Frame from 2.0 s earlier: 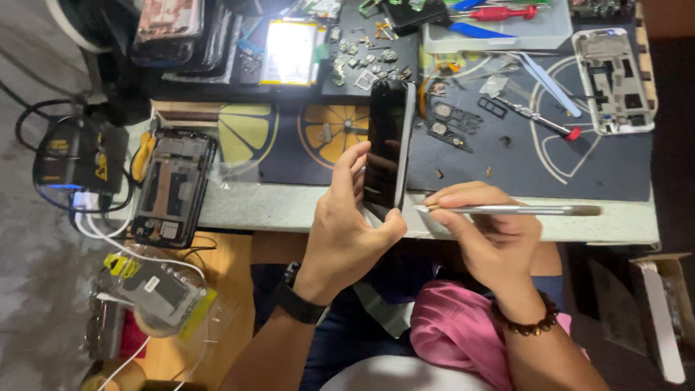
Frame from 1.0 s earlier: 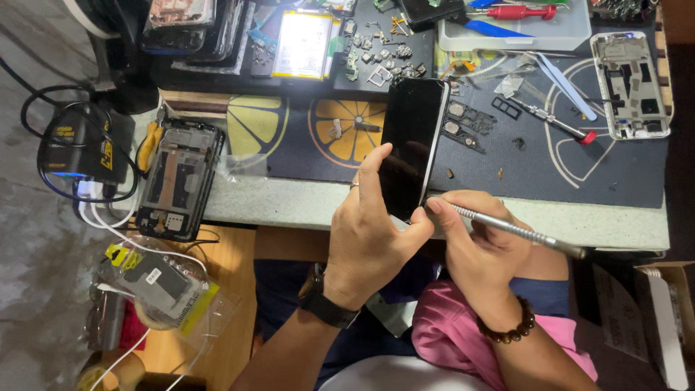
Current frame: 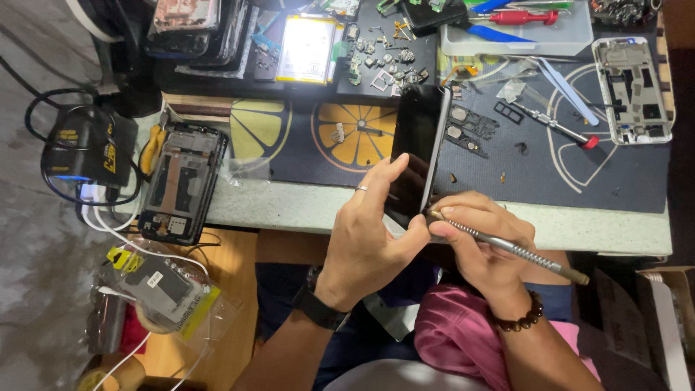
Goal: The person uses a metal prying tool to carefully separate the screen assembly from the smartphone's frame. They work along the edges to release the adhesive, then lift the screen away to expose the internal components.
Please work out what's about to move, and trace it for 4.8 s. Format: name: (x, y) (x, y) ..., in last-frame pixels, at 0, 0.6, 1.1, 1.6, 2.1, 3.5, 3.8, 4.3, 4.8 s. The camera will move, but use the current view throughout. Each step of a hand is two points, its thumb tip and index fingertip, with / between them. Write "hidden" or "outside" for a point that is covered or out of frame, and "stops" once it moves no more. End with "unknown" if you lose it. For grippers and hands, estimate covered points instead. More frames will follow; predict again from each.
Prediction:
silver craft knife with knurled handle: (508, 247) (491, 242) (490, 264) (521, 226) (517, 234) (516, 237) (509, 239) (505, 258) (502, 261)
left hand: (419, 219)/(401, 157) (426, 216)/(398, 153) (428, 218)/(404, 152) (430, 216)/(407, 153) (431, 217)/(410, 155) (428, 218)/(405, 152) (431, 217)/(399, 141) (426, 220)/(400, 149) (422, 213)/(397, 146)
right hand: (432, 224)/(447, 211) (436, 211)/(445, 206) (429, 218)/(448, 211) (450, 205)/(455, 189) (447, 212)/(453, 198) (444, 210)/(450, 196) (443, 216)/(448, 200) (440, 221)/(451, 208) (445, 217)/(450, 204)

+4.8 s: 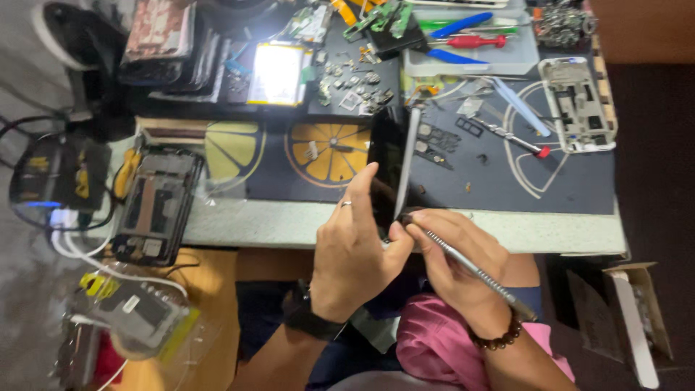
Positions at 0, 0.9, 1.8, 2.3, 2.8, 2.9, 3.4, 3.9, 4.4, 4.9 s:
black smartphone with silver edge: (392, 172) (402, 175) (387, 170) (370, 168) (377, 168) (381, 169) stops
silver craft knife with knurled handle: (467, 265) (488, 225) (534, 164) (450, 176) (437, 176) (438, 176) stops
thin flat metal prying tool: hidden hidden hidden hidden hidden hidden hidden hidden (486, 39) (500, 18)
metal tweezers: hidden hidden hidden hidden hidden hidden (502, 21) (518, 13) (544, 68) (498, 32)
left hand: (396, 225)/(369, 163) (399, 230)/(376, 170) (387, 222)/(371, 172) (370, 215)/(360, 172) (374, 217)/(366, 173) stops
right hand: (417, 227)/(420, 215) (425, 216)/(428, 205) (485, 204)/(494, 206) (477, 193)/(490, 189) (459, 197)/(472, 188) (459, 200)/(472, 185) (529, 26)/(525, 23) outside/(558, 2) (577, 85)/(578, 91) (534, 9)/(536, 10)

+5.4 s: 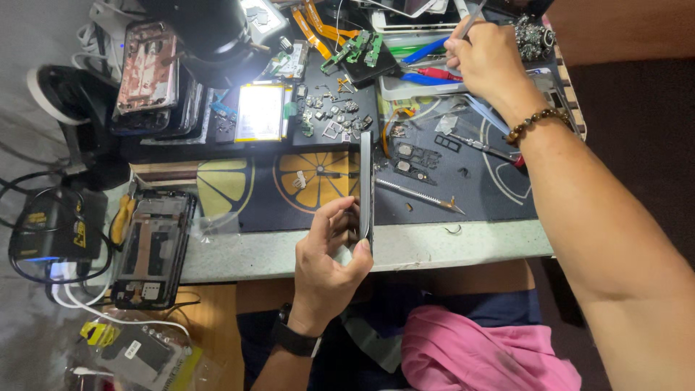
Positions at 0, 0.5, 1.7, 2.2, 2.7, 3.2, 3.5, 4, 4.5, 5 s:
black smartphone with silver edge: (366, 193) (367, 193) (373, 196) (376, 196) (378, 197) (368, 195) (369, 195) (371, 197) (371, 197) (388, 197)
thin flat metal prying tool: (469, 24) (461, 144) (459, 257) (449, 276) (432, 286) (419, 285) (419, 276) (416, 290) (424, 281) (441, 285)
left hand: (364, 243)/(352, 199) (366, 237)/(354, 196) (382, 243)/(363, 200) (386, 243)/(365, 201) (391, 242)/(367, 199) (381, 241)/(360, 199) (374, 241)/(361, 202) (376, 244)/(360, 205) (375, 242)/(360, 205) (393, 234)/(375, 196)
right hand: (448, 40)/(449, 45) (460, 167)/(479, 98) (454, 259)/(450, 245) (437, 274)/(432, 257) (418, 281)/(417, 261) (413, 279)/(409, 265) (420, 274)/(413, 262) (406, 278)/(403, 263) (416, 276)/(407, 264) (429, 271)/(424, 260)

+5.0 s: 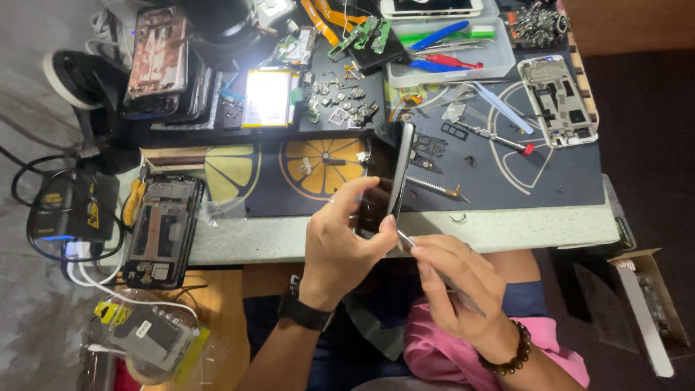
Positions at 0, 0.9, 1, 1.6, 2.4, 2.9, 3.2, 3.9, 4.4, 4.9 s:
thin flat metal prying tool: (438, 270) (436, 259) (441, 254) (446, 255) (426, 235) (450, 223) (451, 228) (447, 231) (478, 205) (474, 213)
right hand: (426, 256)/(421, 245) (420, 248)/(419, 232) (428, 244)/(423, 227) (432, 247)/(423, 231) (406, 218)/(405, 211) (426, 208)/(418, 198) (426, 214)/(418, 203) (427, 217)/(417, 207) (456, 192)/(444, 185) (448, 199)/(436, 190)

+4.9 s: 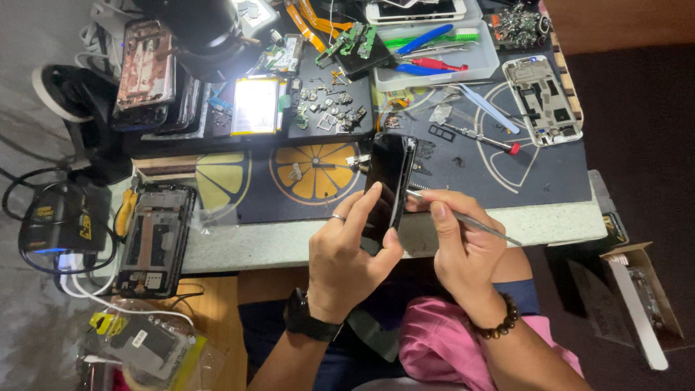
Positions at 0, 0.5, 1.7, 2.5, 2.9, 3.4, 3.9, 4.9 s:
black smartphone with silver edge: (388, 189) (384, 187) (389, 190) (383, 189) (376, 188) (372, 188) (373, 190) (390, 199)
thin flat metal prying tool: (463, 217) (452, 224) (441, 223) (426, 236) (420, 247) (423, 244) (409, 231) (475, 197)
left hand: (390, 233)/(375, 184) (384, 228)/(373, 182) (388, 230)/(376, 184) (376, 224)/(363, 182) (368, 220)/(357, 184) (364, 221)/(353, 181) (366, 219)/(356, 183) (394, 242)/(378, 195)
right hand: (437, 204)/(425, 195) (424, 214)/(411, 212) (411, 217)/(404, 220) (400, 232)/(393, 228) (393, 237)/(387, 232) (395, 233)/(392, 224) (386, 222)/(382, 219) (449, 191)/(440, 184)

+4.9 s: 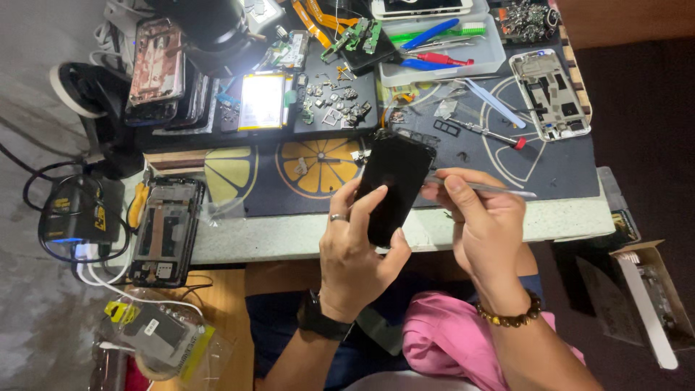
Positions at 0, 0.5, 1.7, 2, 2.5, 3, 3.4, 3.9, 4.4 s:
black smartphone with silver edge: (392, 189) (384, 190) (375, 214) stops
thin flat metal prying tool: (478, 187) (468, 185) (480, 179) (476, 177) (475, 176) (467, 173) (471, 177) (473, 177) (482, 174)
left hand: (397, 231)/(380, 184) (404, 205)/(357, 151) (399, 239)/(396, 176) (396, 233)/(397, 174) (394, 238)/(398, 176) (394, 244)/(400, 182) (396, 240)/(401, 185) (400, 234)/(398, 169) (400, 240)/(405, 174)
right hand: (452, 181)/(444, 174) (449, 181)/(439, 174) (464, 176)/(453, 173) (465, 173)/(454, 173) (450, 179)/(444, 178) (460, 170)/(449, 174) (460, 176)/(452, 175) (469, 172)/(459, 172) (463, 176)/(455, 178)

